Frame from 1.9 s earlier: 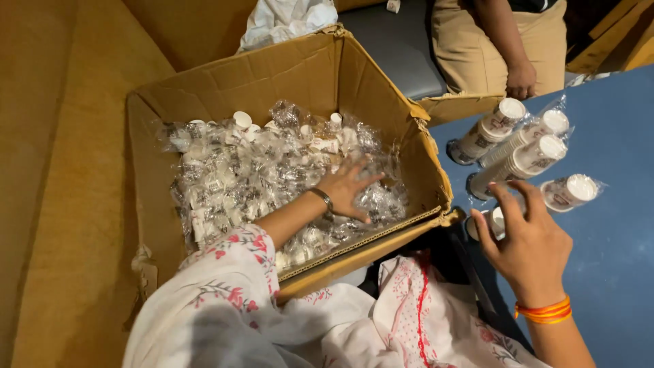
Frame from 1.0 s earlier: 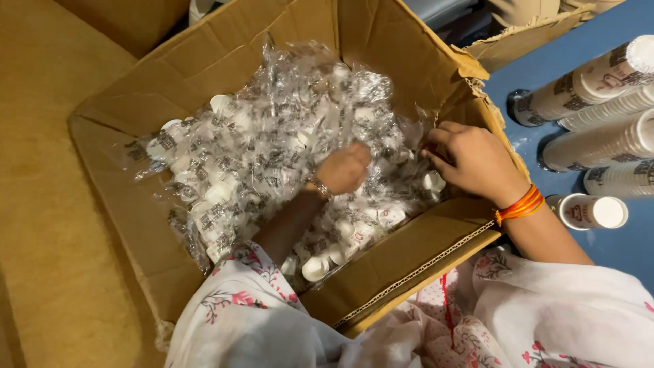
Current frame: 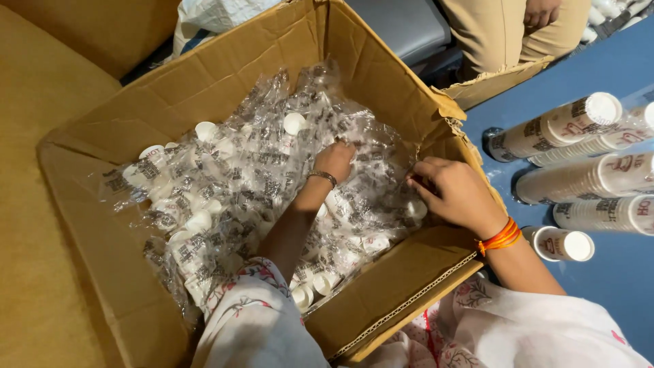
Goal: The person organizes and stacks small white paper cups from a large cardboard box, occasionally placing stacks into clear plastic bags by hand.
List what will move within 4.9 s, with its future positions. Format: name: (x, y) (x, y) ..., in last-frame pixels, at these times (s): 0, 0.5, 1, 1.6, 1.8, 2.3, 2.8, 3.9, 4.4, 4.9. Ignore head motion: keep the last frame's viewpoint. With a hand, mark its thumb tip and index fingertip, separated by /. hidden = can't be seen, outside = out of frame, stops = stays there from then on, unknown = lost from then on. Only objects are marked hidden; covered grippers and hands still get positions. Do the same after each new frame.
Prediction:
tall stack of white paper cups: (558, 244) (558, 244) (558, 244) (558, 244) (558, 244) (558, 244) (558, 244) (542, 240) (540, 250) (543, 253)
few nested white paper cups: hidden (420, 180) (459, 172) (459, 169) (460, 172) (455, 171) (586, 222) hidden hidden hidden
few nested white paper cups: hidden hidden hidden hidden hidden (354, 153) (427, 157) (601, 255) hidden hidden
heap of clear plastic bags: (261, 184) (264, 181) (263, 174) (252, 175) (250, 174) (248, 175) (253, 208) stops
left hand: (350, 168)/(352, 156) (417, 167)/(418, 148) (364, 198)/(365, 165) (347, 160)/(344, 162) (333, 147)/(333, 135) (356, 165)/(354, 142) (435, 170)/(419, 133) (598, 278)/(593, 240) (510, 194)/(497, 161) (400, 195)/(404, 172)
right hand: (411, 185)/(416, 178) (411, 194)/(410, 157) (440, 181)/(453, 151) (441, 177)/(450, 149) (442, 181)/(450, 153) (441, 181)/(449, 150) (550, 229)/(592, 205) (524, 258)/(547, 242) (533, 277)/(558, 251) (527, 272)/(553, 241)

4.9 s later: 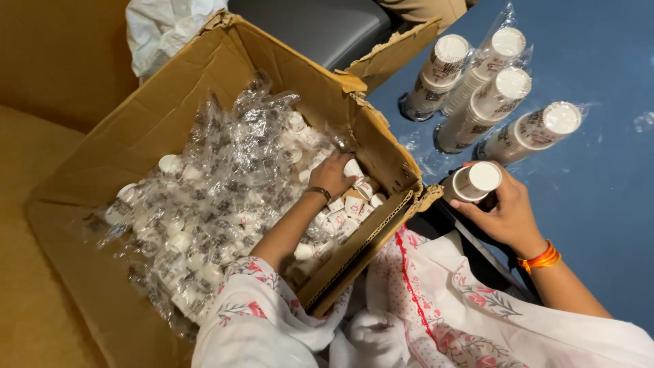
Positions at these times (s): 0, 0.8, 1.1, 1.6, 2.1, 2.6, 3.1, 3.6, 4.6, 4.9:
tall stack of white paper cups: (472, 183) (473, 166) (473, 169) (472, 175) (476, 177) (481, 182) (477, 181) stops
small white paper cup: (352, 169) (489, 165) hidden hidden hidden hidden hidden hidden hidden hidden
small white paper cup: hidden hidden hidden hidden hidden hidden hidden (349, 156) (434, 181) (505, 217)
left hand: (354, 177)/(352, 155) (509, 164)/(490, 152) (524, 153)/(488, 150) (525, 129)/(492, 117) (341, 204)/(347, 187) (335, 194)/(328, 167) (340, 182)/(343, 176) (360, 166)/(341, 156) (438, 110)/(441, 118) (501, 147)/(499, 143)
right hand: (454, 202)/(467, 168) (461, 197)/(469, 171) (458, 203)/(466, 186) (457, 199)/(468, 171) (457, 202)/(469, 179) (459, 206)/(463, 175) (457, 206)/(463, 177) (461, 205)/(465, 173) (476, 207)/(511, 162) (465, 218)/(503, 209)

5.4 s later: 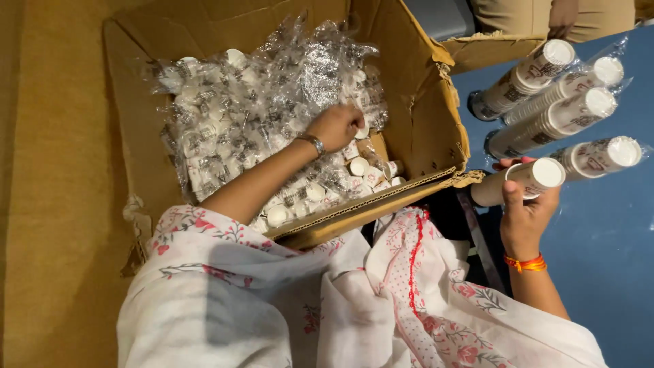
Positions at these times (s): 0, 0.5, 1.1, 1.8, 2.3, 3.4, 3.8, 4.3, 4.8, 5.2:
tall stack of white paper cups: (519, 181) (518, 175) (511, 172) (521, 173) (516, 168) (512, 173) (515, 188) (564, 213) stops
clear plastic sleeve bag: hidden hidden hidden hidden (363, 62) (474, 154) (490, 148) (501, 164) (453, 192) (527, 250)
heap of clear plastic bags: (261, 118) (261, 118) (261, 118) (249, 125) (260, 138) stops
left hand: (353, 125)/(358, 129) (359, 171)/(360, 164) (481, 102)/(480, 122) (331, 137)/(325, 119) (376, 81)/(370, 59) (472, 112)/(482, 97) (478, 128)/(486, 105) (491, 130)/(509, 92) (501, 162)/(479, 157) (494, 159)/(522, 118)
right hand: (506, 180)/(522, 164) (497, 186)/(516, 159) (475, 180)/(493, 165) (477, 184)/(530, 149) (537, 189)/(588, 174) (513, 171)/(522, 139) (525, 183)/(515, 143) (556, 152)/(584, 119) (510, 172)/(520, 151) (544, 148)/(549, 141)

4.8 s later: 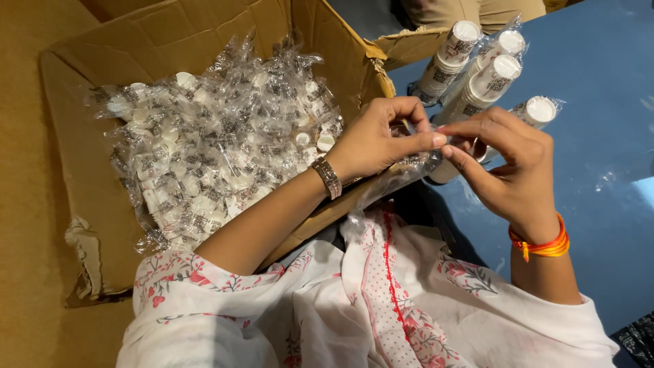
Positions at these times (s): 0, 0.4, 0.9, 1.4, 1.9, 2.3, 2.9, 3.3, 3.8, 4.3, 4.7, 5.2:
tall stack of white paper cups: (455, 164) (455, 164) (455, 164) (455, 164) (455, 164) (435, 176) (503, 206) (449, 208) (428, 189) (432, 187) (437, 145) (493, 167)
clear plastic sleeve bag: (404, 174) (474, 215) (435, 88) (484, 92) (475, 123) (432, 168) (520, 212) (443, 200) (428, 182) (438, 186) (443, 144) (495, 166)
left hand: (439, 141)/(422, 141) (431, 139)/(449, 102) (443, 128)/(444, 133) (450, 148)/(448, 154) (427, 176)/(426, 179) (425, 196)/(426, 192) (427, 135)/(441, 140) (464, 169)/(452, 163) (438, 123)/(428, 127) (448, 147)/(438, 125) (412, 105)/(414, 108) (423, 148)/(420, 126)
right hand: (445, 148)/(449, 128) (471, 124)/(475, 119) (503, 110)/(515, 106) (507, 135)/(504, 119) (465, 163)/(466, 155) (452, 170)/(442, 164) (462, 138)/(461, 134) (462, 137)/(463, 132) (451, 135)/(462, 109) (451, 122)/(465, 108) (432, 151)/(440, 98) (491, 206)/(495, 174)

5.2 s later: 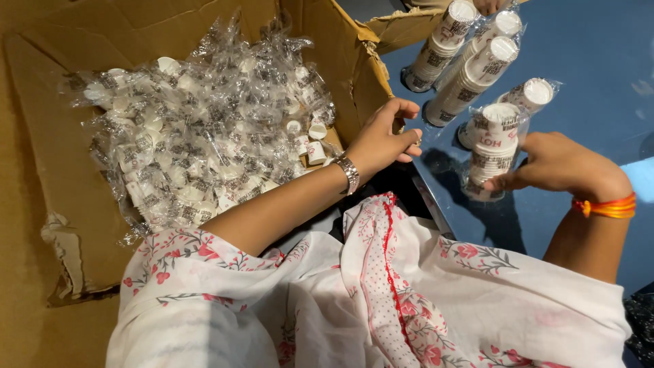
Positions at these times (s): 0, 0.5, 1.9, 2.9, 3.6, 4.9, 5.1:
tall stack of white paper cups: (493, 151) (532, 99) (488, 110) stops
clear plastic sleeve bag: (493, 151) (532, 99) (488, 110) stops
bagged stack of paper cups: (521, 100) (521, 100) (551, 44) (550, 51) hidden hidden hidden
heap of clear plastic bags: (199, 123) (199, 123) (199, 123) (199, 123) (258, 114) (212, 90) (212, 90)
few nested white paper cups: hidden hidden hidden hidden hidden (219, 82) (251, 87)
left hand: (421, 134)/(416, 112) (416, 133)/(413, 109) (413, 139)/(409, 120) (374, 169)/(372, 150) (298, 111)/(274, 83) (220, 67)/(220, 68) (258, 75)/(265, 75)
right hand: (488, 192)/(491, 160) (498, 137)/(513, 128) (524, 86)/(533, 68) (268, 160)/(284, 154) (331, 103)/(332, 99) (250, 80)/(243, 50) (258, 74)/(246, 27)

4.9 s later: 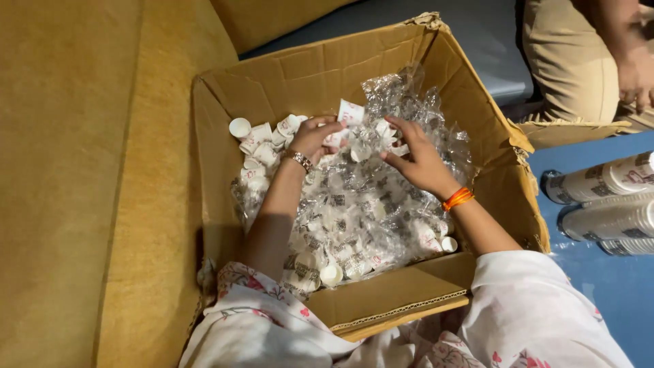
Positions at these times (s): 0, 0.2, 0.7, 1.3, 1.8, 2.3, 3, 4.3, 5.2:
short stack of white paper cups: (386, 133) (392, 136) (435, 133) (420, 129) (402, 154) (408, 149) (404, 148) (409, 155) (414, 153)
few nested white paper cups: (336, 137) (372, 157) (399, 159) (397, 169) hidden hidden hidden hidden hidden
bunch of white paper cups: hidden hidden hidden hidden hidden hidden hidden (254, 140) (360, 135)
left hand: (342, 124)/(340, 123) (386, 149)/(388, 146) (405, 150)/(412, 131) (404, 151)/(405, 134) (395, 136)/(400, 125) (302, 175)/(309, 152) (401, 172)/(397, 108) (290, 161)/(266, 141) (349, 138)/(342, 111)
right hand: (381, 159)/(382, 127) (393, 157)/(399, 113) (432, 133)/(443, 130) (422, 138)/(417, 134) (410, 153)/(412, 124) (405, 160)/(410, 136) (396, 160)/(409, 133) (403, 165)/(407, 137) (420, 157)/(421, 130)

